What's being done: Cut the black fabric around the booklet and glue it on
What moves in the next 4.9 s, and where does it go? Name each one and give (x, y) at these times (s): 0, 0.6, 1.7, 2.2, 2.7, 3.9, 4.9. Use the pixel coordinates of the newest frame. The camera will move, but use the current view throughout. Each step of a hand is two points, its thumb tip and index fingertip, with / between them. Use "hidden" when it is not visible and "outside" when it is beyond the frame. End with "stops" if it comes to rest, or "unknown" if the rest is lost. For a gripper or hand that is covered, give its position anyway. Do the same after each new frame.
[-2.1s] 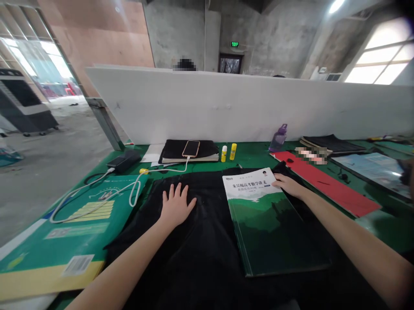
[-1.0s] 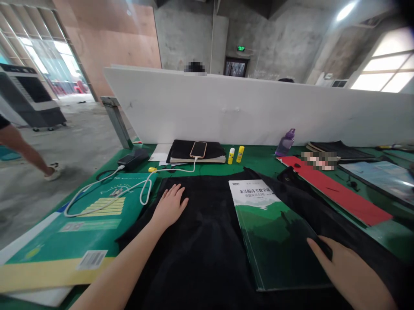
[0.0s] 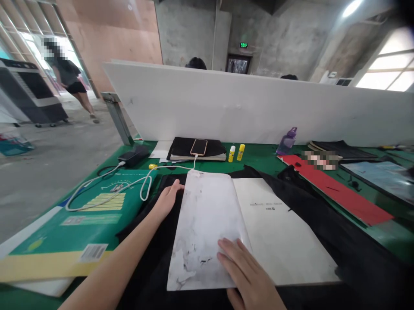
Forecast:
left hand: (181, 182)/(188, 190) (186, 191)/(179, 198) (186, 197)/(195, 190) (185, 200)/(195, 184) (188, 199)/(201, 186) (191, 194)/(196, 184) (187, 183)/(187, 185)
right hand: (241, 283)/(217, 253) (266, 272)/(261, 232) (296, 213)/(293, 205) stops

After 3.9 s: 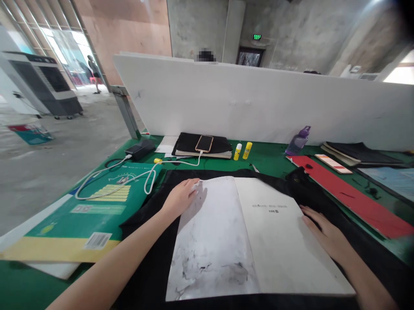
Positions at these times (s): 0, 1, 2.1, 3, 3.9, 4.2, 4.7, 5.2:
green and white booklet: (246, 232) (245, 233) (244, 232) (238, 230) (245, 231) stops
left hand: (194, 190)/(200, 181) (191, 179)/(190, 181) (191, 177)/(189, 179) stops
right hand: (305, 219)/(300, 212) (305, 219)/(300, 211) (301, 205)/(303, 212) (287, 251)/(253, 222) (282, 227)/(280, 212) (305, 225)/(304, 227) (273, 232)/(276, 244) (240, 222)/(242, 203)

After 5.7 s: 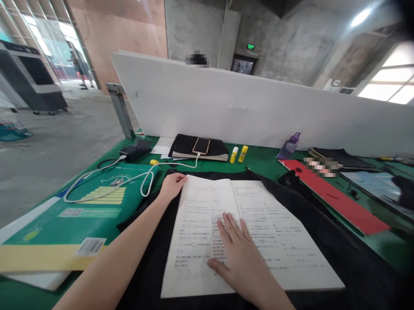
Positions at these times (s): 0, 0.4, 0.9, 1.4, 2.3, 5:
left hand: (188, 178)/(187, 180) (187, 177)/(186, 179) (184, 179)/(184, 180) (196, 188)/(201, 182) (256, 285)/(258, 239) unknown
right hand: (210, 262)/(216, 221) (217, 265)/(217, 224) (226, 268)/(220, 226) (231, 228)/(230, 202) (215, 195)/(221, 183) (215, 178)/(214, 180)

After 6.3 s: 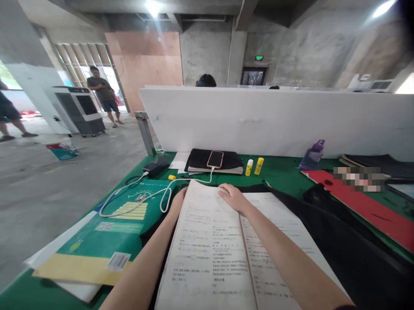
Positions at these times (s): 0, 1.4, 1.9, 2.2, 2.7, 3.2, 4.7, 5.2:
white charging cable: (165, 190) (165, 190) (165, 191) (161, 182) (150, 168) (153, 173) (150, 177) (150, 177)
left hand: (188, 189)/(192, 186) (206, 209)/(205, 206) (176, 206)/(163, 189) (171, 193)/(165, 183) (164, 176)/(162, 171) (169, 176)/(167, 179) (199, 197)/(196, 190) (198, 194)/(192, 185)

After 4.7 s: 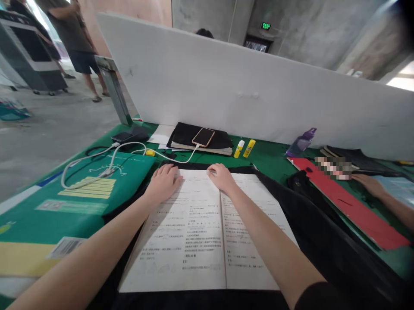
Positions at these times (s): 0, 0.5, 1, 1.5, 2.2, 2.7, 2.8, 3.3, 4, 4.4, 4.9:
yellow glue stick with white tip: (239, 149) (239, 149) (239, 149) (239, 149) (239, 149) (239, 149) (237, 146) (225, 142) (176, 167) (172, 169) (200, 157)
left hand: (181, 176)/(179, 169) (180, 173)/(174, 163) (171, 171)/(168, 164) (161, 163)/(161, 161) (179, 182)/(178, 173) (179, 183)/(178, 171) (179, 183)/(178, 170) (178, 177)/(173, 163) (162, 162)/(164, 157) (150, 154)/(159, 157) (175, 174)/(175, 167)
right hand: (209, 172)/(208, 173) (211, 173)/(209, 172) (207, 178)/(203, 179) (205, 181)/(202, 182) (221, 168)/(216, 164) (232, 153)/(230, 145) (234, 152)/(232, 145) (216, 139)/(221, 134) (169, 170)/(170, 165) (167, 173)/(168, 167) (197, 154)/(198, 157)

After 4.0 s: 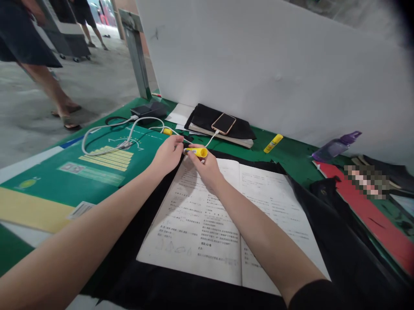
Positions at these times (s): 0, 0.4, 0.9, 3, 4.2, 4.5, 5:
yellow glue stick with white tip: (197, 152) (191, 153) (221, 145) (214, 138) (202, 138) (196, 139) (194, 139)
left hand: (181, 144)/(183, 139) (171, 133)/(178, 138) (193, 158)/(193, 151) (212, 173)/(209, 159) stops
right hand: (190, 153)/(190, 148) (187, 156)/(187, 149) (220, 141)/(218, 144) (216, 134)/(212, 142) (199, 137)/(202, 143) (193, 141)/(194, 140) (191, 139)/(192, 140)

